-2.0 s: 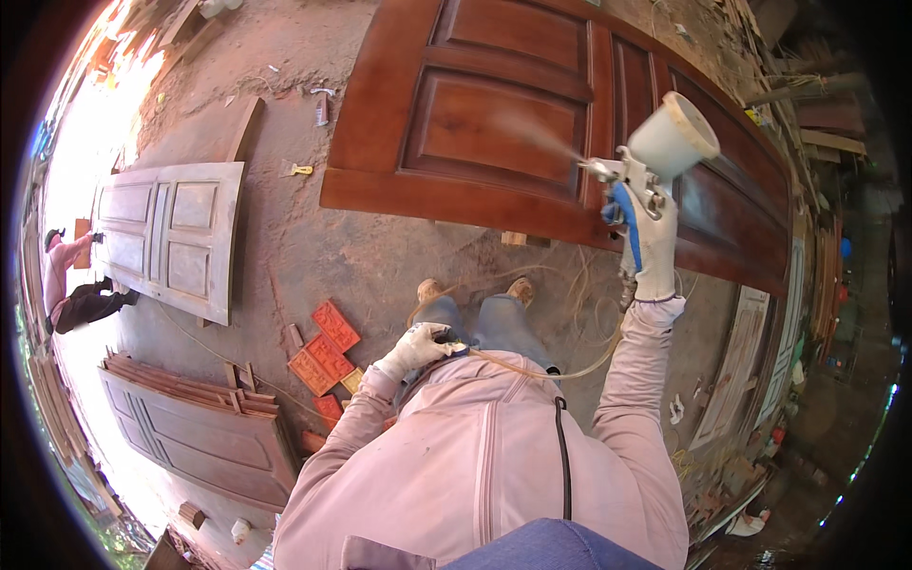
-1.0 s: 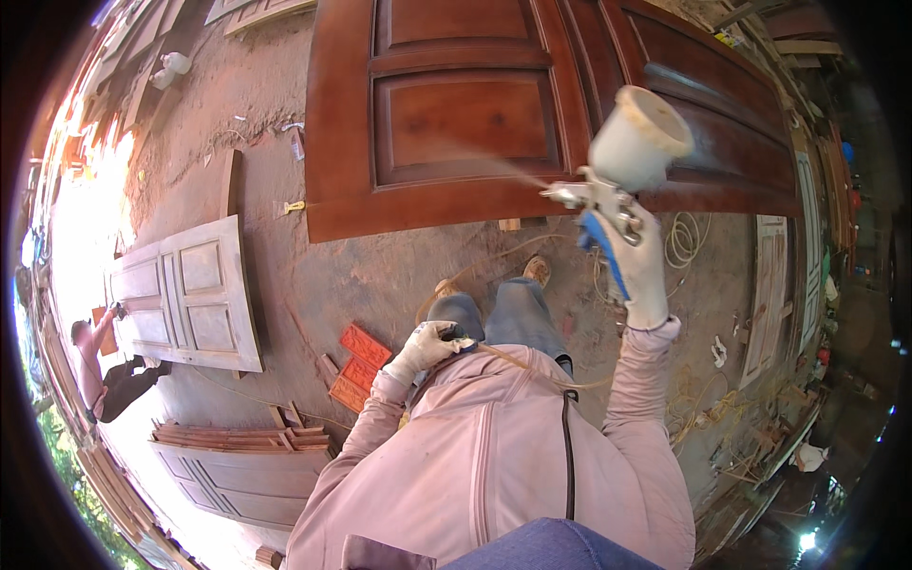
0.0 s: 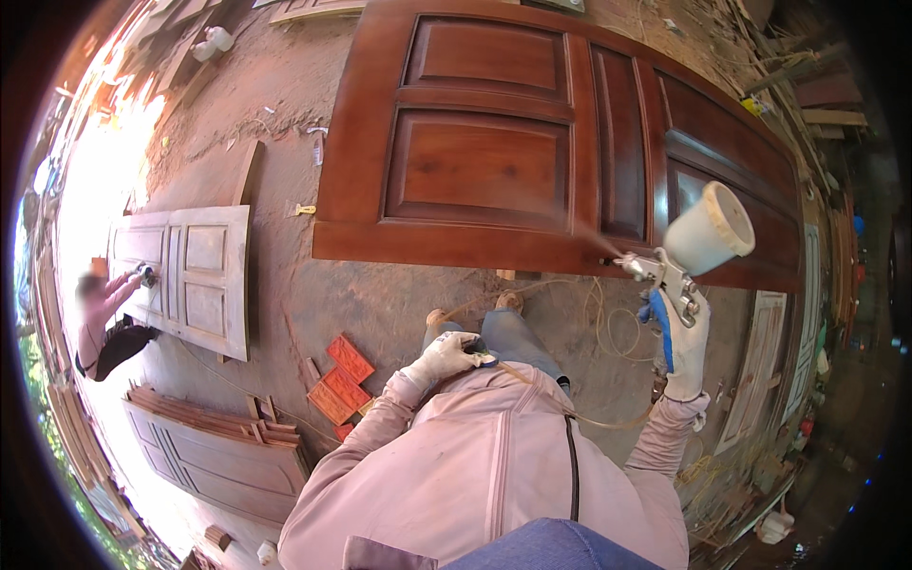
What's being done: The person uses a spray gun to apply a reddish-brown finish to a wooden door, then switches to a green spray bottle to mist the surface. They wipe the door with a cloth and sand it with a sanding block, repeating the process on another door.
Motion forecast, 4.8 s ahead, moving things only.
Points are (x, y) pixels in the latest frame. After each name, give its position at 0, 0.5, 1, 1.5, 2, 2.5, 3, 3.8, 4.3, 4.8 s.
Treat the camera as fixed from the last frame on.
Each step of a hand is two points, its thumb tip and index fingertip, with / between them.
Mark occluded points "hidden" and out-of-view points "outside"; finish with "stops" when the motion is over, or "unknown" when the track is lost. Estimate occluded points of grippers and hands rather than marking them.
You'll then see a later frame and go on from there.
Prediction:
metal spray gun with white cup: (673, 264) (649, 120) (583, 72) (609, 73) (605, 39) (548, 67) (638, 60) (624, 115) outside outside
beige air hose: (591, 419) (566, 342) (503, 294) (503, 274) (509, 225) (494, 294) (520, 229) (495, 295) (448, 191) (514, 174)
left hand: (487, 362)/(476, 343) (466, 333)/(457, 332) (403, 314)/(402, 317) (402, 301)/(401, 305) (412, 295)/(413, 303) (408, 304)/(410, 304) (412, 298)/(416, 303) (398, 298)/(396, 305) (392, 287)/(405, 299) (410, 288)/(424, 296)
right hand: (660, 289)/(660, 274) (633, 133)/(633, 117) (564, 83)/(567, 76) (584, 78)/(594, 68) (588, 39)/(592, 32) (534, 81)/(537, 72) (618, 54)/(626, 47) (599, 115)/(609, 111) outside outside/(564, 1)

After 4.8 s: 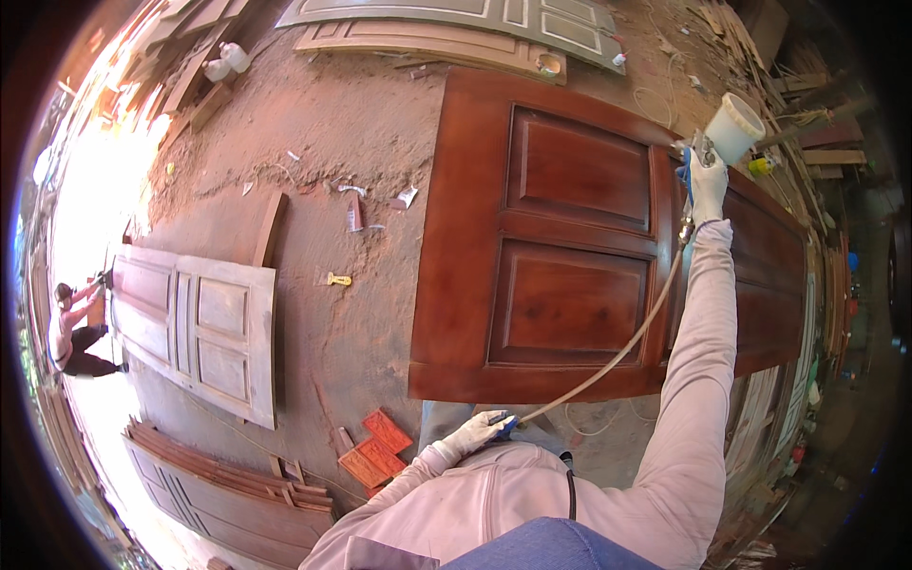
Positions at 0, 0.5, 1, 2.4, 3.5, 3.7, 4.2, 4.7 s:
metal spray gun with white cup: (708, 145) (603, 76) (602, 233) (690, 458) (765, 437) (771, 437) (787, 400) (810, 369)
beige air hose: (630, 346) (634, 338) (625, 424) (743, 460) (696, 486) (707, 484) (738, 447) (770, 412)
left hand: (511, 423)/(517, 423) (546, 418)/(540, 427) (527, 440)/(519, 429) (691, 461)/(683, 459) (766, 437)/(761, 440) (772, 439)/(767, 439) (788, 402)/(784, 403) (811, 370)/(809, 370)
right hand: (691, 148)/(688, 147) (587, 97)/(585, 84) (608, 265)/(588, 232) (646, 506)/(662, 500) (698, 490)/(696, 493) (712, 483)/(712, 485) (739, 452)/(739, 453) (773, 416)/(773, 419)

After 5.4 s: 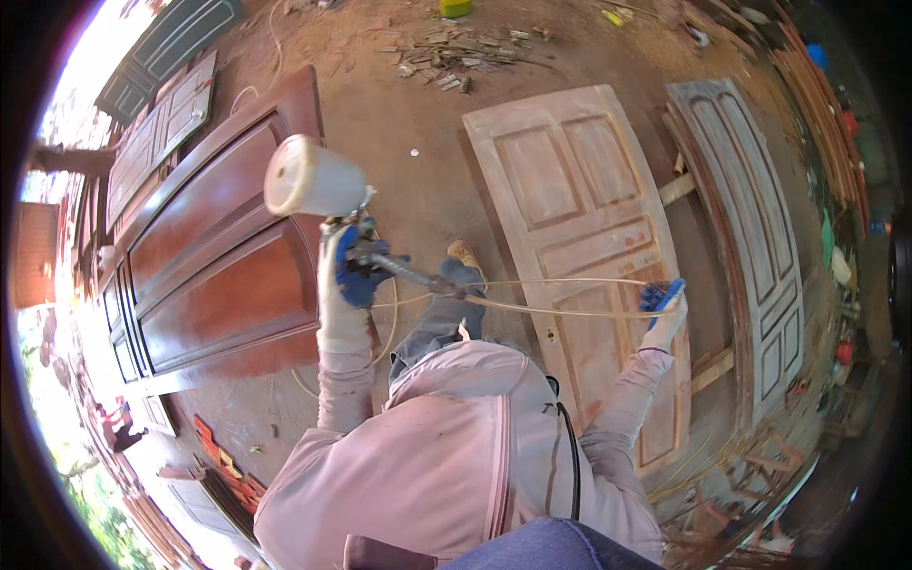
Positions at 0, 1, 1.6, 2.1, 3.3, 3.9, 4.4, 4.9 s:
metal spray gun with white cup: (351, 225) (529, 205) (858, 272) (685, 396) (278, 428) outside (351, 540) (346, 509)
beige air hose: (563, 311) (434, 362) (570, 403) (508, 452) (414, 493) (320, 448) (322, 414) (264, 477)
left hand: (347, 231)/(356, 213) (541, 294)/(492, 272) (523, 409)/(514, 401) (364, 467)/(367, 463) (285, 443)/(285, 424) (285, 394)/(288, 393) (285, 321)/(287, 317) (264, 461)/(262, 457)
right hand: (680, 286)/(665, 286) (540, 244)/(540, 221) (835, 326)/(819, 258) (682, 401)/(681, 387) (317, 465)/(294, 437) (353, 529)/(353, 529) (344, 517)/(346, 518) (335, 525)/(337, 523)

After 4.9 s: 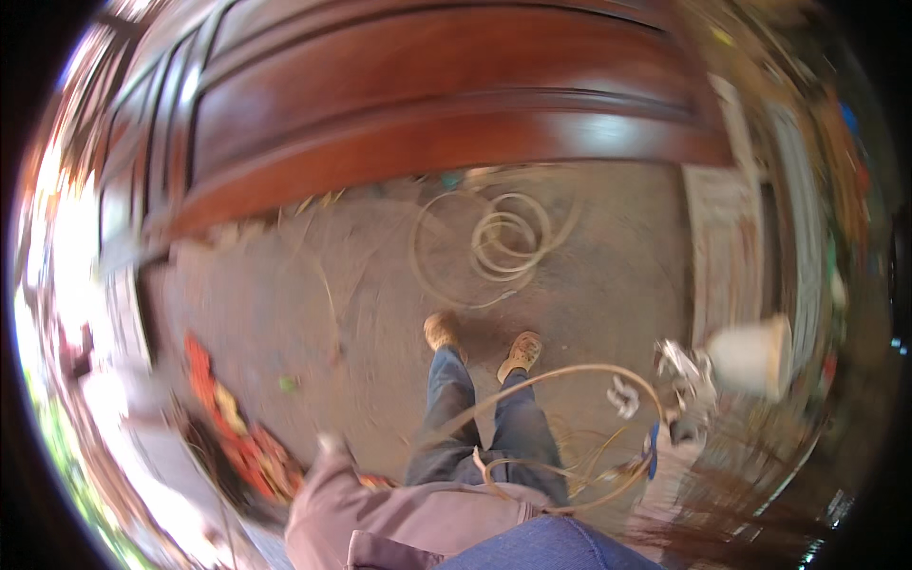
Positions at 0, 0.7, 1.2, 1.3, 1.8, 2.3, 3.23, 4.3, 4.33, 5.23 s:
metal spray gun with white cup: (705, 370) (761, 449) (791, 387) (779, 371) (518, 420) (343, 509) (329, 460) (307, 375) (316, 374) (591, 276)
beige air hose: (570, 370) (674, 396) (545, 326) (545, 326) (487, 353) (449, 342) (505, 232) (505, 232) (505, 232) (506, 270)
green air blow gun: (288, 383) (288, 383) (288, 383) (288, 383) (288, 383) (288, 383) (288, 383) (464, 449) (462, 454) (578, 457)
left hand: (340, 405)/(335, 400) (561, 356)/(556, 354) (759, 401)/(746, 363) (766, 399)/(737, 352) (529, 431)/(504, 416) (347, 513)/(346, 508) (331, 458)/(330, 456) (316, 398)/(310, 377) (322, 392)/(317, 371) (577, 291)/(577, 273)
right hand: (659, 427)/(669, 418) (729, 452)/(740, 451) (761, 403)/(768, 389) (748, 396)/(761, 375) (609, 461)/(602, 444) (395, 510)/(381, 501) (309, 380)/(310, 376) (459, 458)/(465, 459) (459, 460)/(465, 461) (552, 468)/(547, 465)

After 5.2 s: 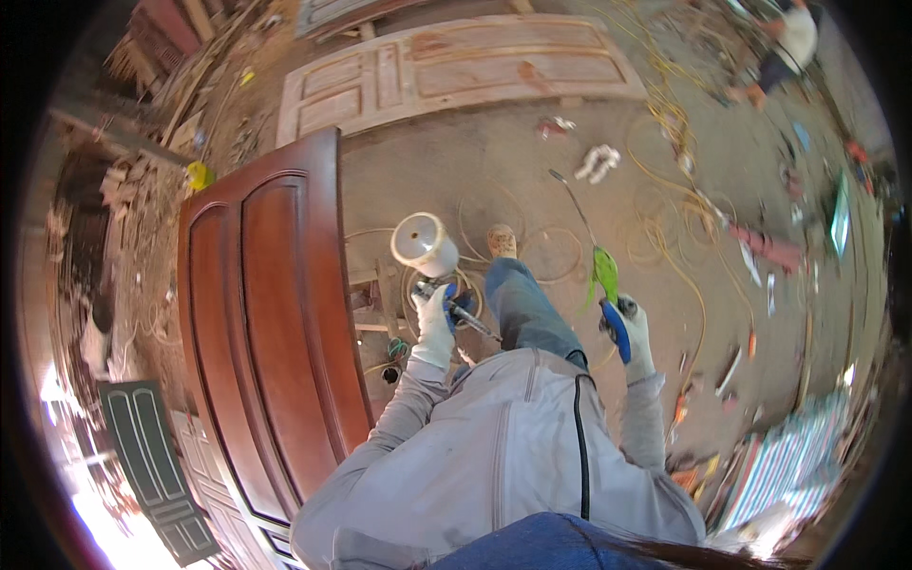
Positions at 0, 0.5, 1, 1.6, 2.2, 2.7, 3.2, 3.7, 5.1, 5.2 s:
metal spray gun with white cup: (435, 271) (434, 120) (348, 86) (280, 115) (213, 144) (199, 133) (222, 111) (242, 128) hidden hidden
beige air hose: (477, 292) (432, 292) (448, 288) (336, 243) (278, 275) (302, 189) hidden hidden hidden (299, 68)
green air blow gun: (604, 271) (494, 88) (385, 35) (335, 29) (263, 66) (243, 70) (243, 72) (259, 96) (217, 19) (224, 7)
left hand: (445, 286)/(435, 280) (453, 129)/(438, 143) (362, 84)/(358, 105) (296, 118)/(292, 130) (222, 150)/(222, 157) (205, 139)/(206, 141) (226, 115)/(228, 116) (247, 129)/(249, 128) (218, 27)/(220, 28) (224, 17)/(227, 17)
right hand: (605, 304)/(605, 306) (519, 113)/(525, 116) (415, 43)/(425, 45) (362, 33)/(370, 34) (280, 71)/(286, 72) (251, 77)/(255, 79) (245, 77)/(248, 79) (250, 93)/(254, 91) (234, 12)/(236, 7) (236, 8)/(238, 3)

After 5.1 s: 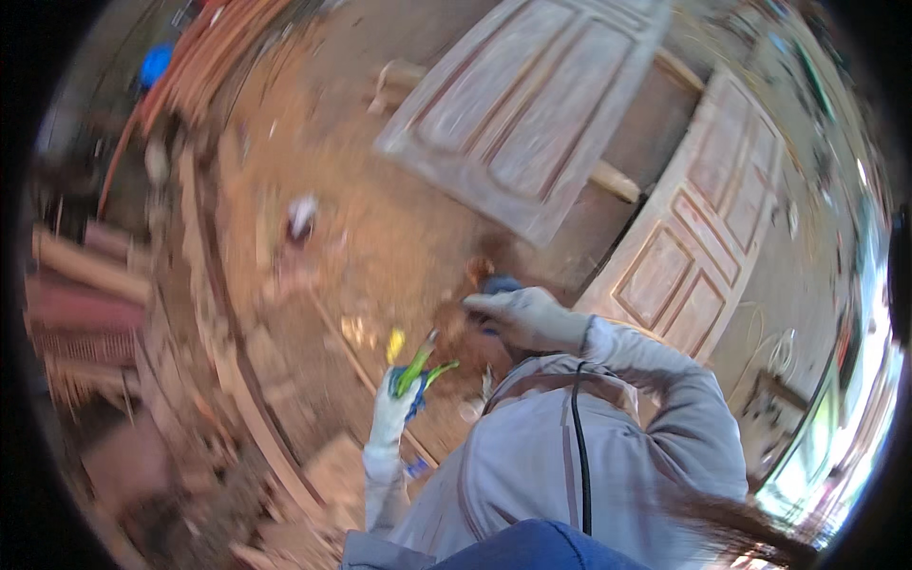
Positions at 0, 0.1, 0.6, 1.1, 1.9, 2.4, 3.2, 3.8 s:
beige air hose: hidden (641, 293) (513, 153) (347, 50) (358, 43) (397, 106) (383, 57) (490, 30)
green air blow gun: (413, 373) (402, 332) (276, 196) (202, 115) (310, 7) (395, 86) (475, 36) (545, 6)
left hand: (421, 380)/(415, 371) (409, 341)/(404, 331) (283, 222)/(280, 215) (202, 127)/(202, 132) (316, 3)/outside outside outside outside
right hand: (494, 324)/(473, 300) (472, 300)/(445, 275) (333, 169)/(322, 151) (225, 112)/(238, 106) (302, 13)/(308, 13) (403, 83)/(395, 78) (468, 31)/(465, 39) outside/(532, 6)

